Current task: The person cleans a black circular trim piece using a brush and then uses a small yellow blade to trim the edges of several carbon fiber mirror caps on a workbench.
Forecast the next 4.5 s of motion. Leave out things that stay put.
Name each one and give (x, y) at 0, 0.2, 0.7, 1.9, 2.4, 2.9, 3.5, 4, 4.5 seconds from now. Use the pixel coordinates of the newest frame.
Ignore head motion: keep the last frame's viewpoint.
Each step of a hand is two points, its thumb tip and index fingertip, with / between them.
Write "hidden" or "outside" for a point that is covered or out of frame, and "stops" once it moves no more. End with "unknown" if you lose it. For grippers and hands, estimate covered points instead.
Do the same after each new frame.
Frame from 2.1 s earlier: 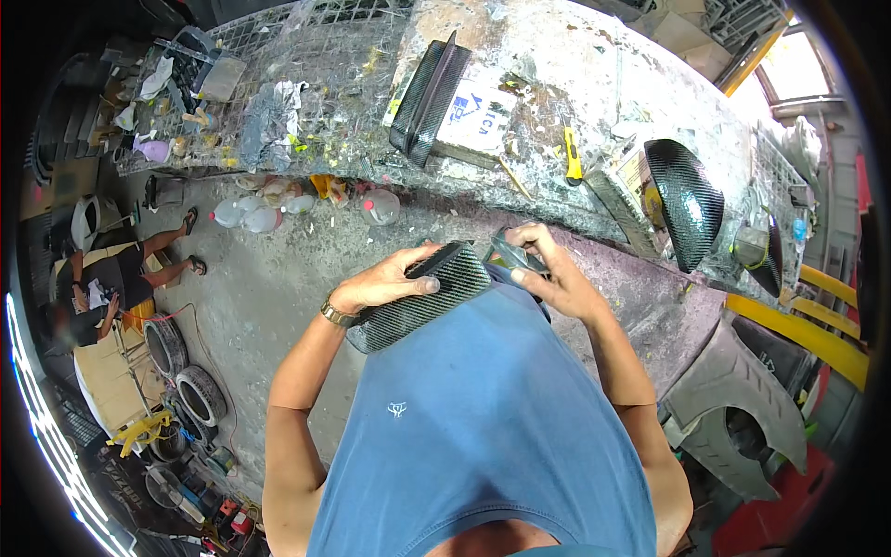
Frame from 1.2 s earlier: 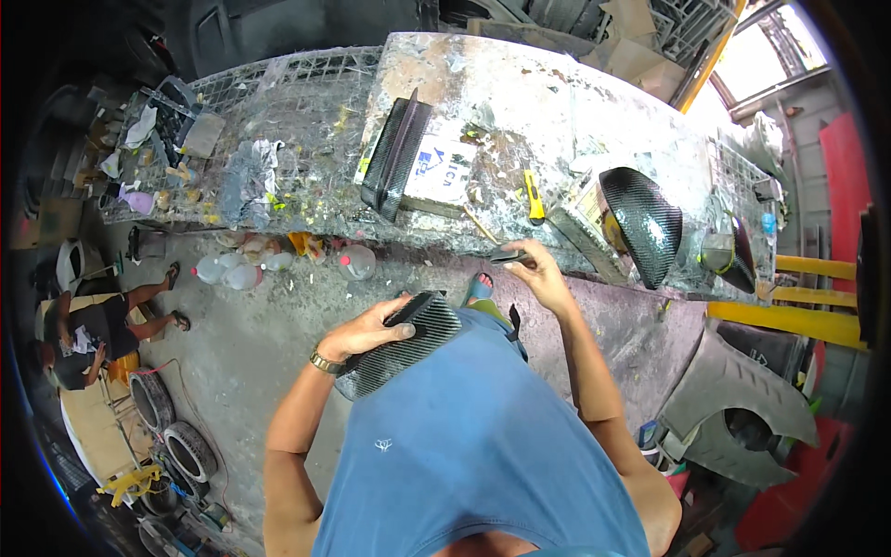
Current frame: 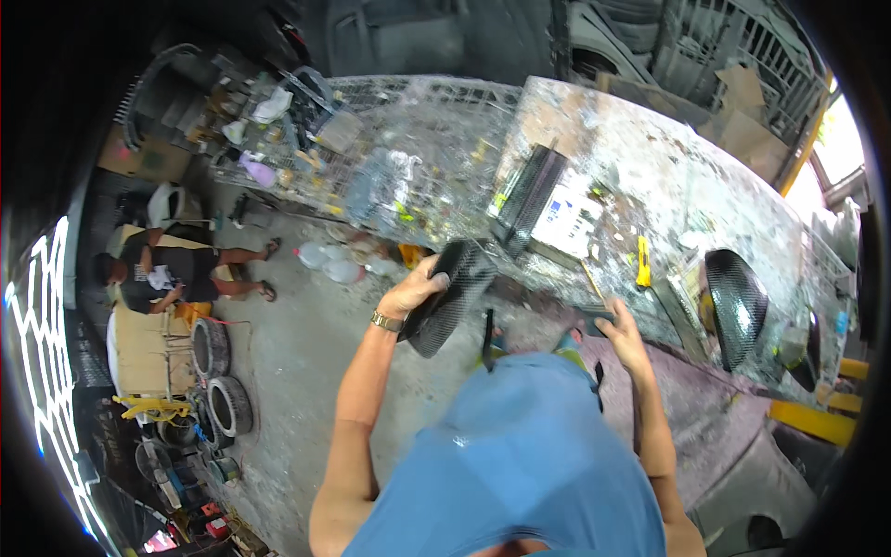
ridged black carbon fiber trim piece: (448, 298) (434, 267) (452, 286) (493, 332) (510, 328) (504, 367) (507, 393) (518, 400) (517, 401)
folded dark gray sandpaper pad: (596, 317) (603, 312) (589, 306) (595, 321) (611, 302) (602, 311) (607, 324) (593, 341) (592, 343)
left hand: (450, 276)/(462, 258) (444, 290)/(437, 227) (483, 320)/(432, 255) (535, 348)/(521, 316) (532, 348)/(528, 296) (517, 348)/(528, 326) (519, 360)/(528, 359) (538, 370)/(544, 381) (541, 375)/(545, 373)
right hand: (599, 322)/(601, 310) (604, 320)/(605, 308) (595, 309)/(593, 294) (594, 310)/(584, 308) (609, 293)/(605, 290) (602, 305)/(602, 294) (602, 340)/(595, 315) (589, 351)/(586, 340) (594, 346)/(592, 341)

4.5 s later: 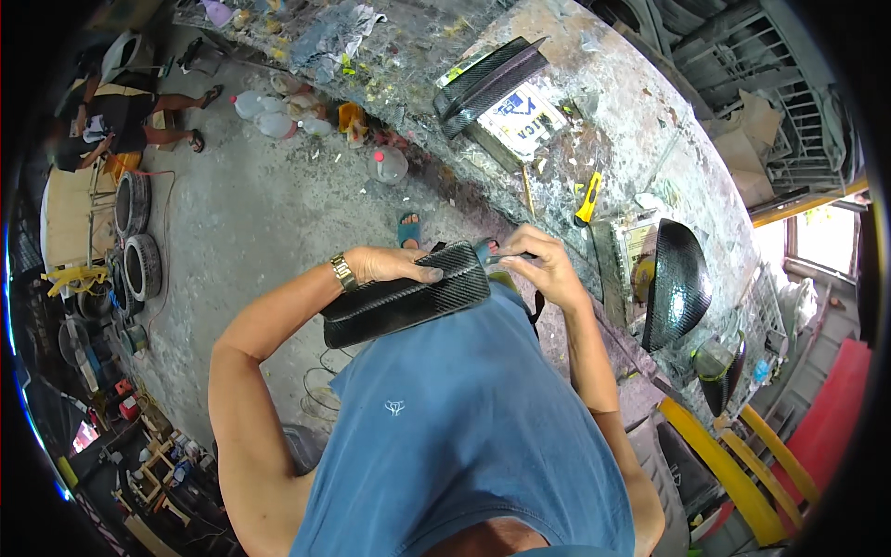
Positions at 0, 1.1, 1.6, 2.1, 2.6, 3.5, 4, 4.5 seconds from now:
ridged black carbon fiber trim piece: (408, 298) (420, 304) (418, 305) (362, 213) (409, 198) (385, 236) (383, 245) (381, 243)
folded dark gray sandpaper pad: (510, 256) (513, 277) (543, 254) (555, 215) (477, 189) (448, 235) (455, 241) (454, 233)
left hand: (441, 274)/(447, 274) (458, 298)/(465, 284) (452, 301)/(463, 287) (370, 206)/(394, 166) (415, 214)/(382, 140) (432, 252)/(435, 188) (437, 262)/(441, 201) (432, 258)/(437, 200)
right hand: (510, 261)/(509, 254) (513, 292)/(514, 281) (522, 261)/(522, 256) (565, 207)/(554, 195) (482, 206)/(478, 174) (453, 235)/(456, 214) (461, 243)/(462, 226) (458, 241)/(459, 225)

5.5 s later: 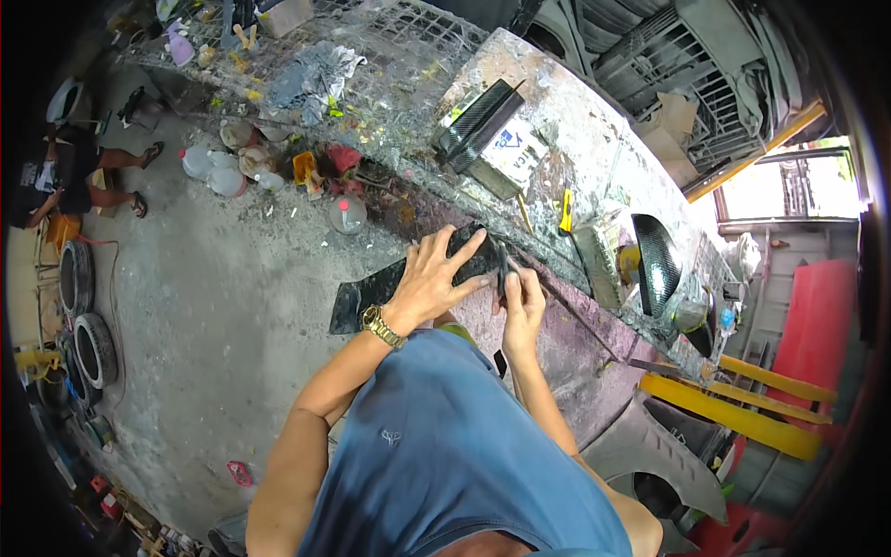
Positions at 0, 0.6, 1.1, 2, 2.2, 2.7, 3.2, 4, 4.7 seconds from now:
ridged black carbon fiber trim piece: (425, 278) (443, 275) (461, 266) (439, 282) (446, 287) (457, 284) stops
folded dark gray sandpaper pad: (503, 272) (505, 275) (498, 281) (457, 217) (463, 218) (474, 211) (473, 208) (488, 228) (483, 223)
left hand: (483, 283)/(484, 233) (489, 291)/(490, 234) (465, 261)/(465, 211) (429, 232)/(433, 196) (440, 238)/(443, 201) (455, 251)/(458, 206) (454, 261)/(455, 215) (461, 268)/(459, 222) (460, 274)/(457, 227)
right hand: (513, 267)/(505, 257) (517, 272)/(511, 255) (515, 274)/(512, 255) (474, 211)/(476, 209) (478, 215)/(479, 215) (484, 217)/(488, 215) (484, 215)/(489, 212) (493, 228)/(501, 226) (489, 237)/(495, 234)

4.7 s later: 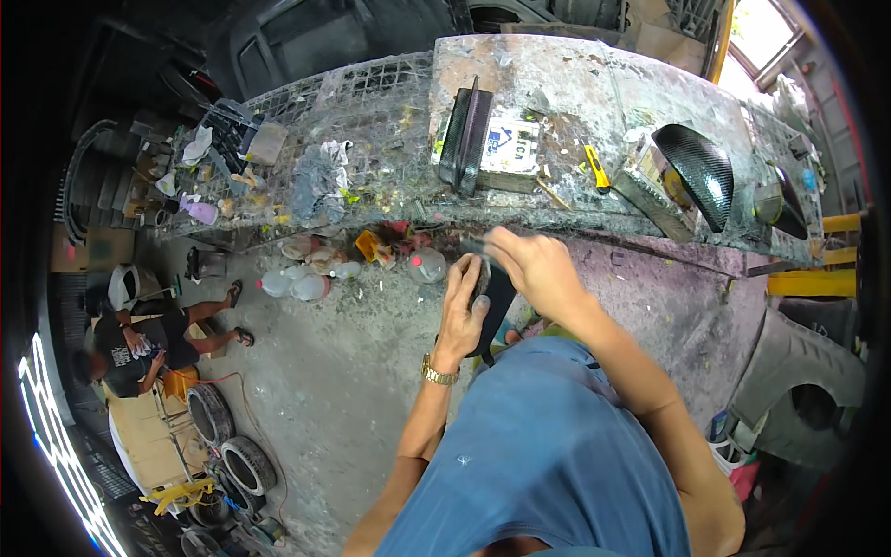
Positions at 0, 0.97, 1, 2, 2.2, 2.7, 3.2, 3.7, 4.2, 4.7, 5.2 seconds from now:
ridged black carbon fiber trim piece: (493, 306) (482, 304) (482, 306) (484, 295) (474, 291) (463, 307) (472, 308) (455, 322) (415, 306) (407, 316) (435, 307)
folded dark gray sandpaper pad: (477, 246) (466, 233) (470, 246) (475, 188) (516, 219) (474, 271) (505, 217) (459, 274) (465, 218) (514, 228) (518, 245)
left hand: (488, 296)/(473, 255) (475, 293)/(463, 247) (477, 293)/(465, 249) (472, 299)/(462, 247) (469, 317)/(454, 254) (489, 323)/(469, 265) (457, 343)/(462, 272) (410, 335)/(445, 284) (362, 311)/(432, 260) (335, 302)/(409, 253) (387, 304)/(427, 269)
right hand: (489, 255)/(494, 249) (486, 264)/(489, 254) (488, 266)/(492, 256) (490, 194)/(498, 185) (525, 216)/(530, 205) (496, 298)/(501, 287) (515, 219)/(512, 207) (481, 281)/(473, 254) (467, 231)/(463, 210) (521, 238)/(513, 221) (541, 257)/(495, 219)

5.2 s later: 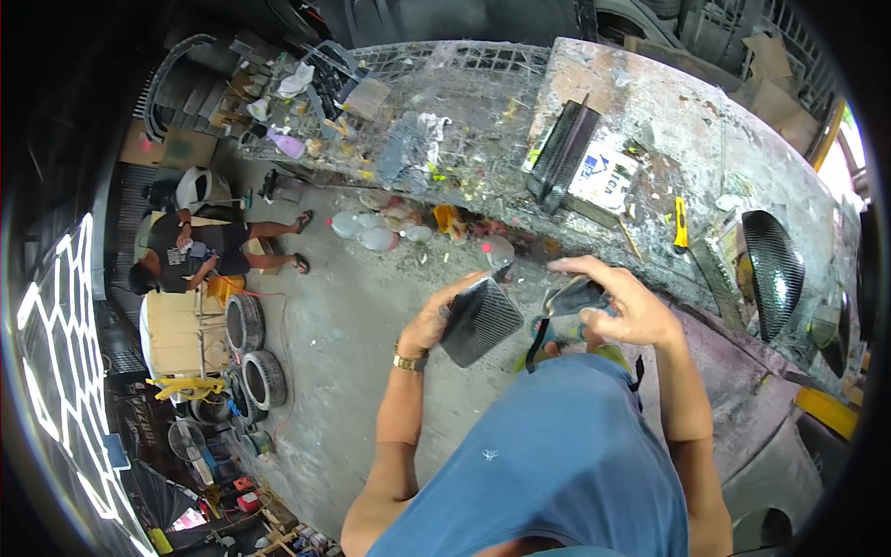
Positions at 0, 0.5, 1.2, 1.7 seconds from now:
ridged black carbon fiber trim piece: (480, 320) (474, 335) (473, 345) (488, 379)
folded dark gray sandpaper pad: (575, 297) (592, 319) (568, 302) (567, 304)
left hand: (436, 307)/(487, 279) (492, 313)/(514, 283) (492, 300)/(506, 304) (507, 319)/(549, 362)
right hand: (591, 316)/(563, 264) (607, 334)/(547, 308) (585, 315)/(548, 279) (564, 307)/(557, 290)

